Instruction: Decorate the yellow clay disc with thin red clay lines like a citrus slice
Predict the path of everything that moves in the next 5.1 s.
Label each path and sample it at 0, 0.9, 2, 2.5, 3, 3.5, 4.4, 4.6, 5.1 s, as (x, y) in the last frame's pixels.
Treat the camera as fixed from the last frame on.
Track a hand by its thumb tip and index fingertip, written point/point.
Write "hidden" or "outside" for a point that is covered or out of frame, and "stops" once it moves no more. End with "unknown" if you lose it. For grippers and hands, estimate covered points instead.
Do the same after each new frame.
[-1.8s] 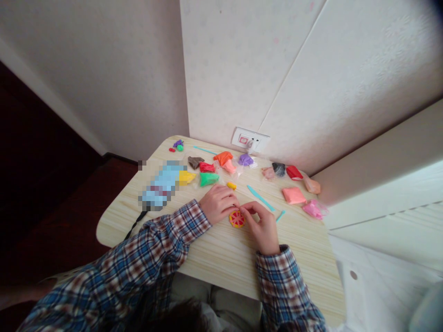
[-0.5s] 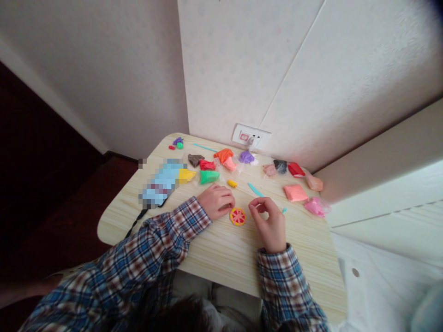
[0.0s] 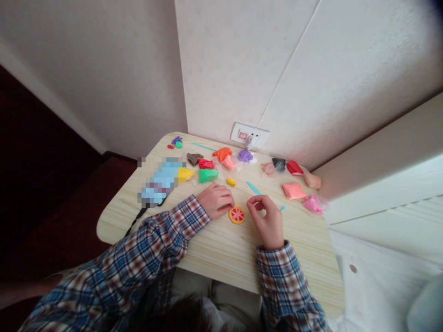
left hand: (230, 207)/(232, 207) (230, 202)/(232, 200) (229, 208)/(225, 208) (227, 206)/(224, 203) (229, 206)/(226, 206) (231, 208)/(229, 208) (231, 210)/(232, 208) stops

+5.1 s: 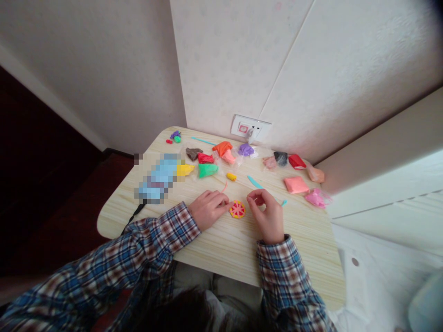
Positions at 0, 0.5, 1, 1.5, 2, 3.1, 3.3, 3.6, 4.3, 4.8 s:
left hand: (227, 208)/(234, 205) (221, 200)/(233, 196) (223, 193)/(234, 191) (223, 194)/(233, 192) (223, 193)/(232, 192) stops
right hand: (250, 198)/(249, 199) (249, 198)/(248, 199) (248, 197)/(246, 198) (253, 194)/(249, 196) (255, 195)/(253, 196) (243, 201)/(241, 202) (241, 204)/(236, 202) (244, 204)/(234, 201) (255, 211)/(237, 198) (247, 210)/(237, 199)

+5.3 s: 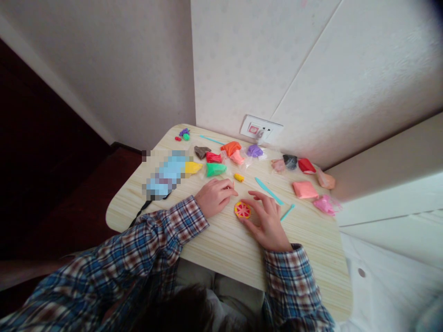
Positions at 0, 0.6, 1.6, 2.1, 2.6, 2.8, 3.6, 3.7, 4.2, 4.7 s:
green clay in plastic bag: (215, 169) (215, 169) (232, 198) (235, 203) (236, 204) (236, 204) (232, 195) (232, 194) (225, 183) (220, 177)
left hand: (229, 195)/(238, 196) (221, 183)/(226, 166) (238, 201)/(239, 196) (242, 208)/(239, 202) (242, 208)/(239, 202) (243, 207)/(240, 201) (238, 198)/(237, 192) (238, 198)/(237, 191) (229, 188)/(229, 180) (219, 182)/(222, 173)
right hand: (242, 218)/(241, 202) (247, 212)/(246, 198) (253, 206)/(250, 203) (251, 207)/(246, 203) (251, 206)/(248, 207) (251, 206)/(248, 208) (283, 198)/(275, 198) (286, 198)/(276, 197) (279, 199)/(274, 202) (276, 199)/(272, 200)

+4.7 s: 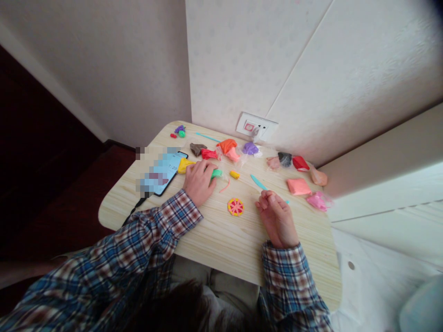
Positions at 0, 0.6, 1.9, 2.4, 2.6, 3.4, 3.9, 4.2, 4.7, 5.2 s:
left hand: (214, 179)/(217, 170) (215, 179)/(220, 162) (236, 219)/(235, 194) (239, 203)/(237, 192) (241, 203)/(239, 195) (242, 199)/(237, 199) (241, 199)/(236, 201) (241, 199)/(237, 201) (237, 193)/(237, 193) (237, 190)/(236, 191)
right hand: (270, 195)/(266, 196) (273, 194)/(268, 199) (272, 194)/(265, 199) (251, 197)/(248, 201) (246, 199)/(245, 203) (244, 199)/(241, 202) (240, 200)/(240, 205) (241, 200)/(241, 203) (251, 196)/(248, 199) (256, 195)/(253, 201)

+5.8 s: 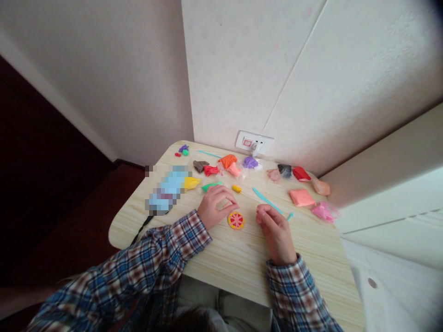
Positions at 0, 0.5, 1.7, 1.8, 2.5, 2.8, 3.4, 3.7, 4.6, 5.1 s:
left hand: (241, 206)/(236, 204) (245, 215)/(240, 215) (246, 228)/(244, 220) (245, 231)/(244, 221) (241, 243)/(242, 227) (241, 239)/(244, 225) (233, 208)/(236, 205) (232, 206)/(235, 206) (234, 209)/(234, 207) (240, 215)/(240, 209)
right hand: (259, 210)/(257, 213) (260, 210)/(258, 213) (259, 210)/(258, 214) (260, 210)/(258, 213) (258, 210)/(257, 214) (258, 210)/(257, 214) (258, 211)/(257, 215) (258, 211)/(256, 214) (253, 212)/(252, 215) (249, 213)/(247, 217)

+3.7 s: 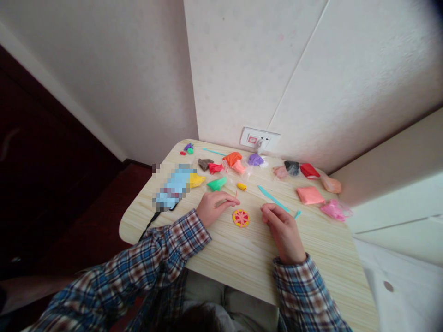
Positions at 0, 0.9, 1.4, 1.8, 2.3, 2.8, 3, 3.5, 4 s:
left hand: (237, 203)/(240, 204) (239, 207)/(239, 205) (245, 212)/(244, 207) (254, 213)/(251, 209) (245, 199)/(241, 200) (237, 195)/(237, 196) (240, 200)/(236, 201) (234, 197)/(233, 203) (237, 200)/(237, 202)
right hand: (264, 208)/(261, 211) (258, 210)/(257, 212) (254, 211)/(253, 214) (253, 211)/(251, 215) (257, 210)/(248, 205) (264, 209)/(255, 207) stops

